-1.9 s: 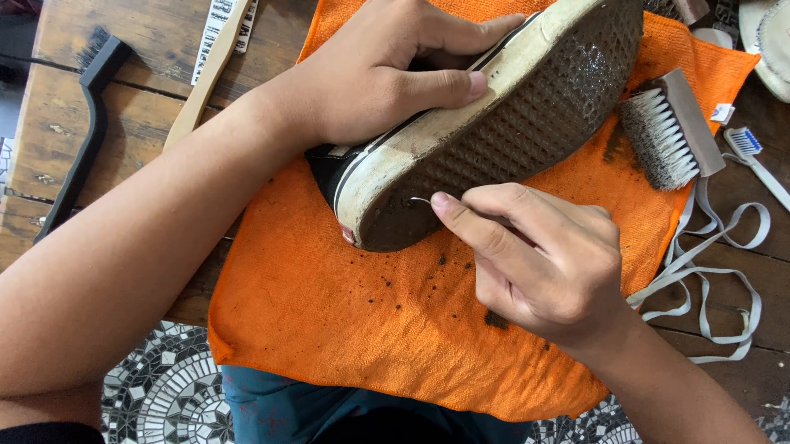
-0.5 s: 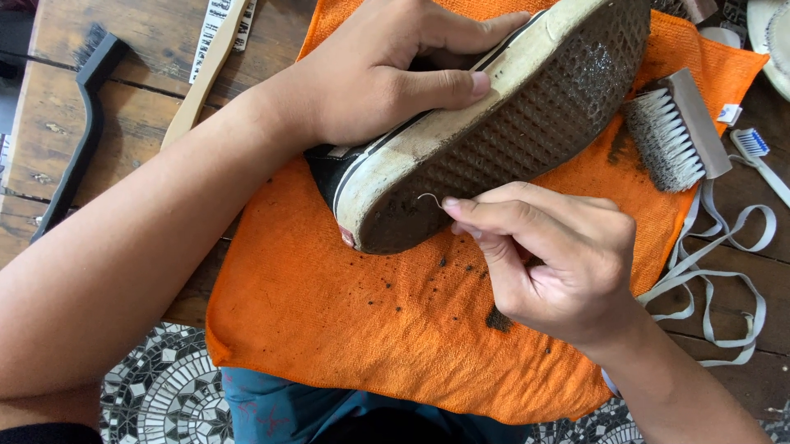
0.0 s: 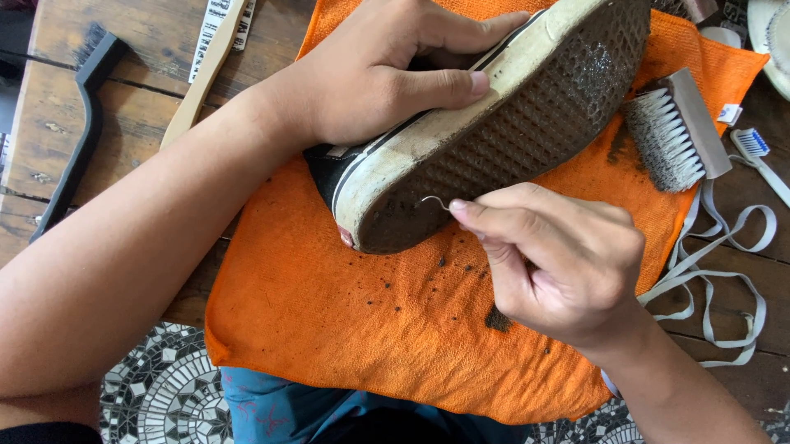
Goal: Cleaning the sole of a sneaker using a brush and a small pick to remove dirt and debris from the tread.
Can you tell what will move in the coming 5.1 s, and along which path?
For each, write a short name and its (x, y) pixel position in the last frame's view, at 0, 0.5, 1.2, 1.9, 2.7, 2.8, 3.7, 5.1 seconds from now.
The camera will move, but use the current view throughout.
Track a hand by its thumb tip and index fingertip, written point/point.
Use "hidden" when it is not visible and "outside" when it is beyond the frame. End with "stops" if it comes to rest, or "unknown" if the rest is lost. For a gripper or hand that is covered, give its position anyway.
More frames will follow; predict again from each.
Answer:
thin metal hook pick: (444, 206) (435, 209) (455, 201) (459, 207) (453, 214) (453, 216) (452, 213) (436, 225)
left hand: (495, 87)/(546, 28) (497, 90)/(546, 47) (495, 88)/(543, 24) stops
right hand: (495, 201)/(459, 208) (508, 214)/(450, 204) (514, 188)/(469, 198) (506, 191)/(472, 208) (489, 197)/(466, 210) (488, 198)/(468, 212) (514, 207)/(466, 216) (497, 218)/(453, 226)

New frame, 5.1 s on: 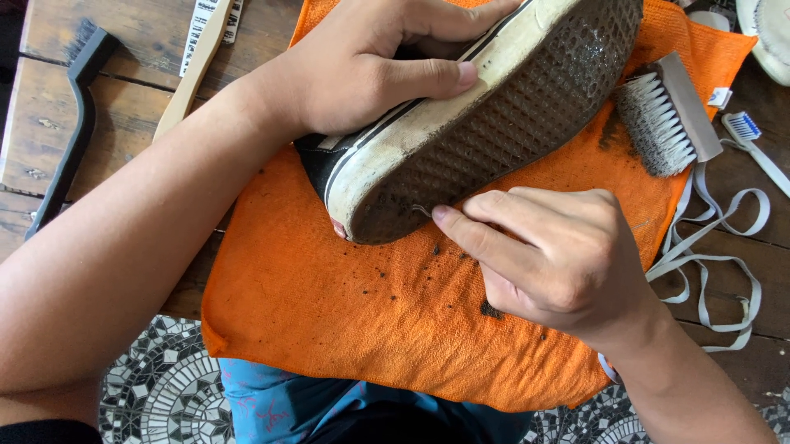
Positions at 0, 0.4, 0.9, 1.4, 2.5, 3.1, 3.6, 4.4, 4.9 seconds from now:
thin metal hook pick: (427, 213) (431, 200) (430, 199) (432, 214) (430, 200) (436, 203) (440, 203) (462, 238) (461, 230)
right hand: (487, 205)/(443, 214) (485, 190)/(445, 198) (482, 188)/(444, 197) (479, 199)/(445, 212) (481, 188)/(442, 198) (480, 190)/(450, 203) (481, 186)/(457, 203) (480, 230)/(480, 233) (489, 217)/(478, 230)

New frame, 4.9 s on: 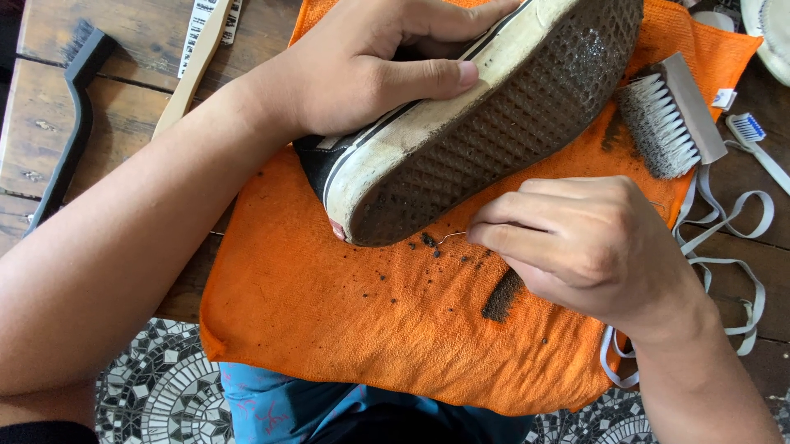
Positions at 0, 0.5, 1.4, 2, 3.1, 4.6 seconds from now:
thin metal hook pick: (462, 233) (479, 228) (446, 207) (427, 199) (455, 181) (454, 195)
right hand: (490, 221)/(479, 234) (504, 214)/(504, 227) (470, 198)/(472, 199) (450, 203)/(447, 198) (474, 185)/(480, 185) (466, 194)/(479, 200)

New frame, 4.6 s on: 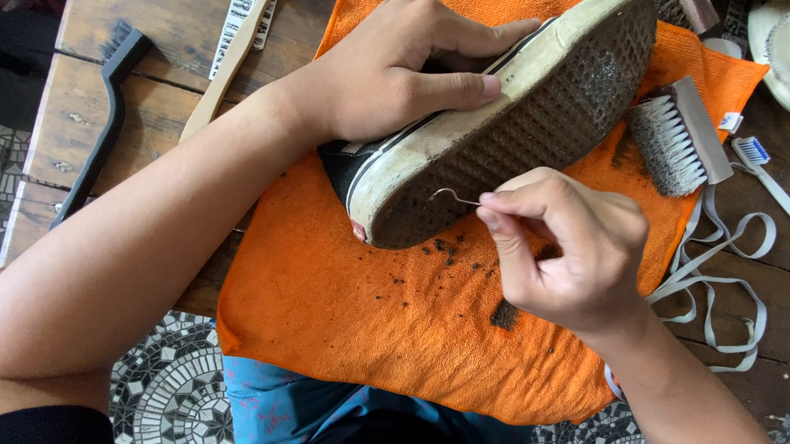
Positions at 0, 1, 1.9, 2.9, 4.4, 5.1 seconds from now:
thin metal hook pick: (473, 202) (443, 209) (430, 212) (448, 226) (455, 217) (487, 222)
right hand: (485, 201)/(496, 208) (468, 208)/(462, 209) (477, 223)/(454, 214) (477, 214)/(468, 230) (474, 211)/(483, 226) (498, 216)/(512, 234)

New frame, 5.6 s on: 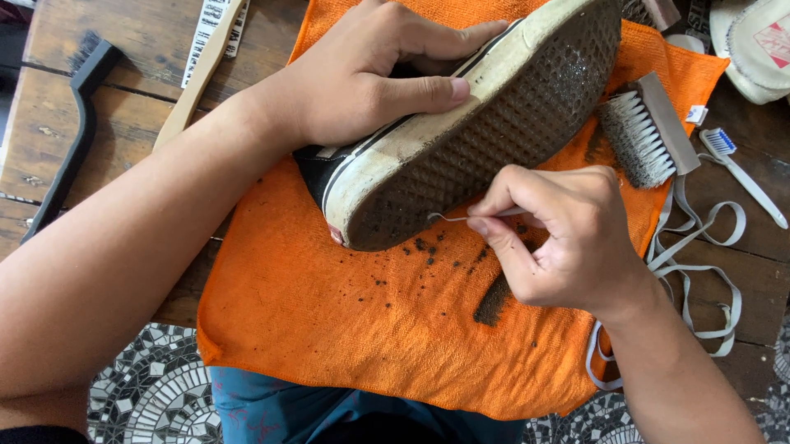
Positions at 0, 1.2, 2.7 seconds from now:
thin metal hook pick: (479, 217) (501, 225) (482, 219)
right hand: (477, 214)/(496, 229) (499, 219)/(511, 231) (487, 213)/(501, 218)

